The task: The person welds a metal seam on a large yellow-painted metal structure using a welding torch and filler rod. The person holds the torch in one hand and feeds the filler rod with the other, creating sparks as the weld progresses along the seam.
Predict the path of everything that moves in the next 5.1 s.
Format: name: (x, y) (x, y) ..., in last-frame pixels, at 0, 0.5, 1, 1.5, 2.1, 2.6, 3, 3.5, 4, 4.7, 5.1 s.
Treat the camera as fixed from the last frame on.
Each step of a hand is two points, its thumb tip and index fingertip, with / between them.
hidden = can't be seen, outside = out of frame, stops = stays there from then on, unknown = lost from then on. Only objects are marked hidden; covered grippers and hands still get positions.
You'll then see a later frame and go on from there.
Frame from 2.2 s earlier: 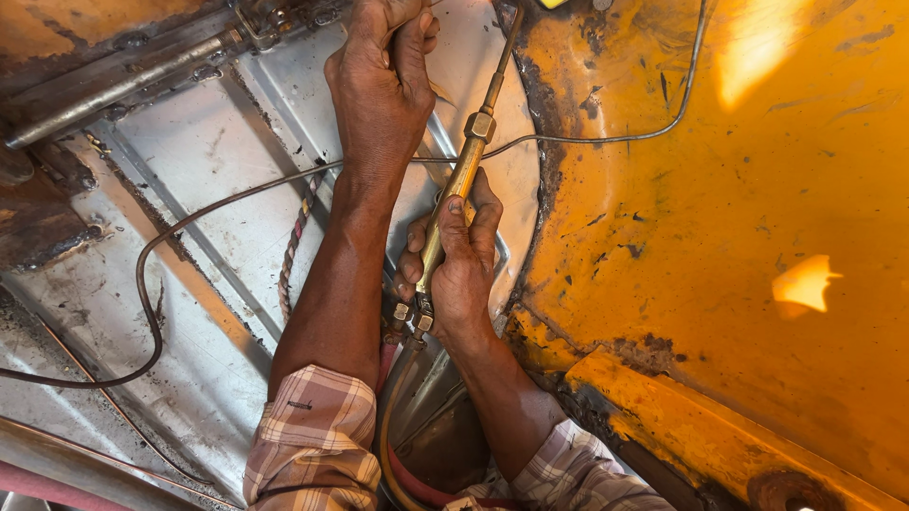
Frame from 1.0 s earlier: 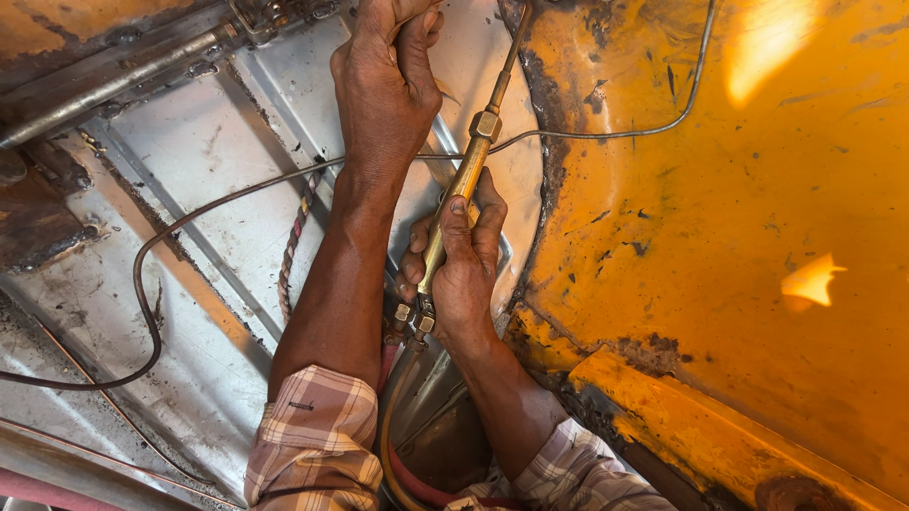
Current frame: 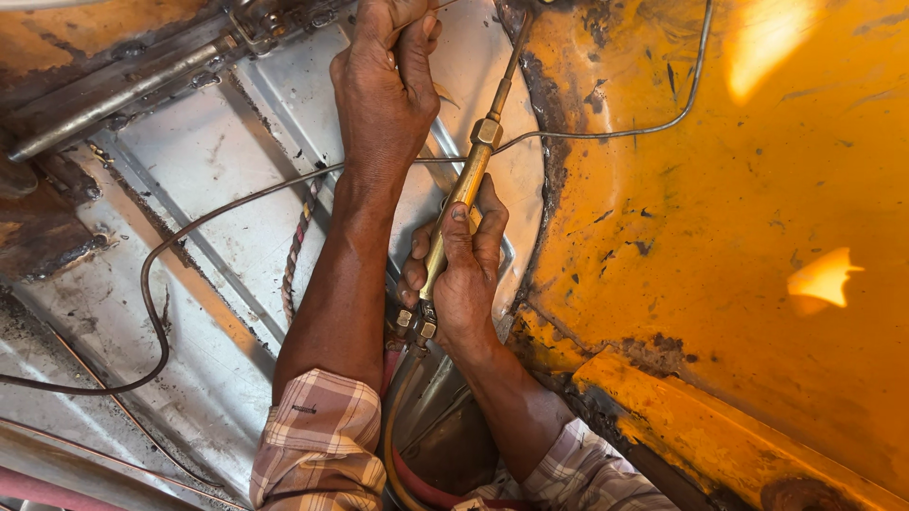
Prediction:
thin metal filler rod: (438, 7) (441, 8) (445, 8) (448, 8) (450, 6) (449, 11) (452, 14) stops
left hand: (426, 19)/(422, 1) (430, 24)/(427, 7) (432, 27)/(432, 12) (427, 24)/(428, 15) (427, 28)/(427, 18) (428, 30)/(432, 21) (430, 33)/(434, 24) (431, 33)/(429, 36) stops

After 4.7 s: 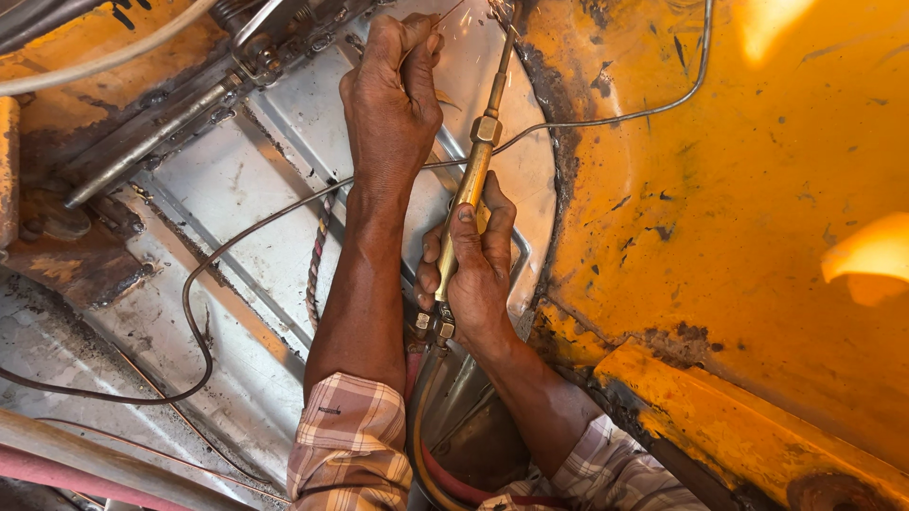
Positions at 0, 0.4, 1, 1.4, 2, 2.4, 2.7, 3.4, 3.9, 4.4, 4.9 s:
brass gas welding torch: (477, 165) (476, 163) (479, 167) (478, 164) (477, 166) (477, 168) (476, 166) (478, 164) (479, 162) (482, 161) (539, 203)
thin metal filler rod: (446, 14) (447, 11) (450, 1) outside (443, 3) (444, 4) (446, 4) (447, 7) (431, 1) (432, 3) hidden
left hand: (426, 41)/(427, 37) (424, 39)/(422, 40) (426, 27)/(425, 21) (421, 27)/(423, 20) (420, 30)/(421, 25) (425, 32)/(422, 32) (428, 32)/(424, 36) (429, 35)/(426, 29) (423, 29)/(420, 27) (426, 26)/(422, 28) (416, 29)/(405, 20)
right hand: (467, 210)/(479, 172) (465, 208)/(478, 170) (470, 215)/(477, 175) (470, 214)/(476, 173) (469, 214)/(474, 170) (467, 212)/(475, 170) (467, 213)/(476, 169) (470, 209)/(477, 166) (471, 208)/(479, 166) (474, 207)/(483, 166) (515, 260)/(549, 205)

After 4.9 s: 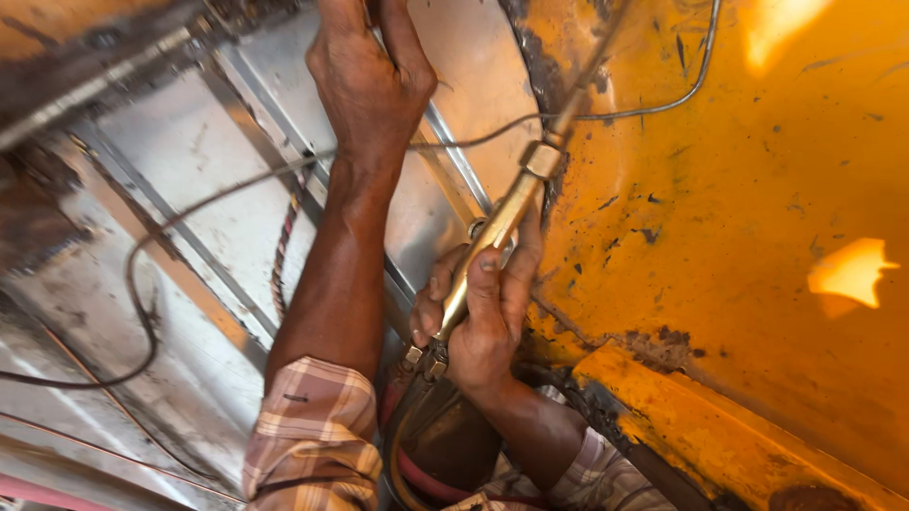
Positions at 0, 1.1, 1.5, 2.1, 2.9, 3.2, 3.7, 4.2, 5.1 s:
brass gas welding torch: (520, 196) (451, 153) (434, 154) (424, 156) (433, 150) stops
left hand: outside (354, 2)/(361, 9) (374, 1)/outside outside outside outside outside outside outside
right hand: (493, 256)/(528, 199) (420, 206)/(482, 153) (400, 201)/(464, 149) (386, 206)/(466, 154) (398, 205)/(475, 156) stops

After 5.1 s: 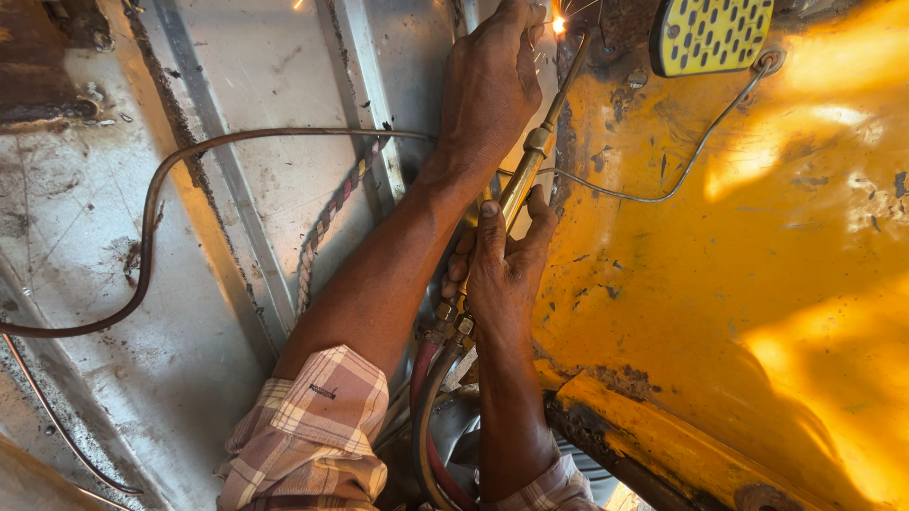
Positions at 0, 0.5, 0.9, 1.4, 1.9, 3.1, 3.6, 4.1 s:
left hand: (537, 37)/(537, 17) (536, 42)/(537, 16) (535, 46)/(538, 18) (536, 38)/(537, 23) (538, 37)/(537, 29) (540, 38)/(539, 32) stops

